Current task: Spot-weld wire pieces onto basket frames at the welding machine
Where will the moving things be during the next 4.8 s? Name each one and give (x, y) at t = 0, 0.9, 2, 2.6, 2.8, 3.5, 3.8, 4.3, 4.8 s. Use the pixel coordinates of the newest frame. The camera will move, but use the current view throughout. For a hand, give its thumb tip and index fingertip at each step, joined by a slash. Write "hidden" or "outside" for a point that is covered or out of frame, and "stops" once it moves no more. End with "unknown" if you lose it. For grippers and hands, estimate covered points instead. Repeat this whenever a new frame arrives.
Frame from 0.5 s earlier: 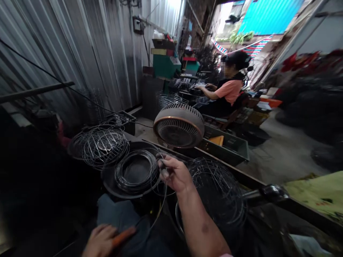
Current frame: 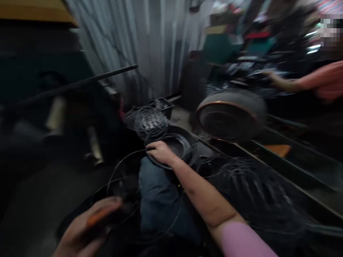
wire basket frame: (113, 200) (101, 216) (97, 174) (96, 170) (93, 169) (92, 169) (99, 169) (104, 168) (98, 169)
thin wire ring: (145, 193) (95, 225) (89, 170) (87, 167) (85, 167) (83, 165) (94, 165) (100, 164) (92, 166)
left hand: (100, 228)/(104, 202) (89, 233)/(75, 211) (85, 186)/(85, 175) (83, 182)/(83, 173) (82, 181)/(81, 172) (82, 180)/(79, 169) (93, 189)/(84, 182) (110, 174)/(96, 172) (100, 175)/(92, 172)
right hand: (147, 153)/(143, 152) (79, 200)/(74, 204) (97, 164)/(99, 166) (92, 162)/(97, 163) (92, 161)/(96, 162) (91, 159)/(93, 160) (114, 157)/(116, 153) (113, 168)/(114, 166) (96, 166)/(94, 171)

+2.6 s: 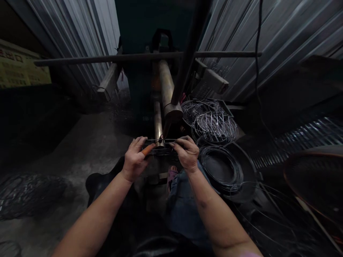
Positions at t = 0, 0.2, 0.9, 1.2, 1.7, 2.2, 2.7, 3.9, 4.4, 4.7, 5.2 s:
left hand: (151, 153)/(154, 145) (150, 151)/(153, 143) (150, 149)/(152, 139) (156, 164)/(152, 153) (169, 157)/(155, 145) (164, 154)/(154, 144) (163, 153)/(156, 145) (157, 151)/(156, 151) (151, 146)/(155, 152) unknown
right hand: (172, 142)/(173, 144) (171, 141)/(172, 142) (170, 138)/(171, 140) (184, 145)/(184, 141) (184, 158)/(185, 156) (174, 149)/(170, 151) (174, 151)/(173, 151) (177, 160)/(178, 157) (175, 154)/(169, 155) (174, 150)/(170, 152) (181, 165)/(177, 164)

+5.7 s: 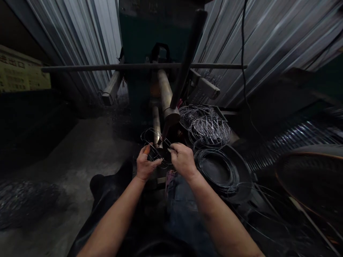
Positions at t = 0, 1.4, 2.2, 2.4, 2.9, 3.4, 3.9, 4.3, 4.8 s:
left hand: (161, 158)/(154, 144) (157, 155)/(148, 144) (152, 151)/(150, 150) (151, 150)/(149, 149) (152, 146)/(149, 148) (155, 150)/(153, 150) (155, 151)/(154, 151) (149, 152)/(154, 155) (148, 150)/(153, 152)
right hand: (172, 149)/(168, 151) (172, 154)/(168, 156) (175, 162)/(174, 162) (171, 155)/(168, 156) (168, 146)/(166, 145) (174, 155)/(173, 154) (174, 155)/(172, 154) (176, 151)/(176, 146) (169, 156)/(170, 148)

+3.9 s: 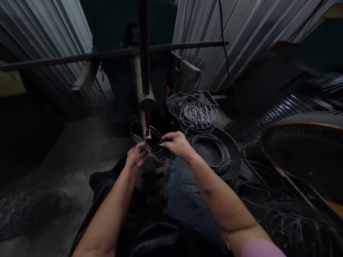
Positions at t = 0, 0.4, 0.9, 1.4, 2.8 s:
wire basket frame: (148, 141) (146, 143) (144, 141) (142, 138) (137, 140)
thin wire ring: (150, 138) (148, 140) (145, 138) (143, 135) (136, 137)
left hand: (144, 144)/(144, 144) (139, 145)/(144, 148) (137, 143)/(142, 145) unknown
right hand: (161, 145)/(159, 144) (161, 140)/(161, 135) (154, 145)/(155, 139) (156, 144)/(157, 135) (152, 131)/(152, 131)

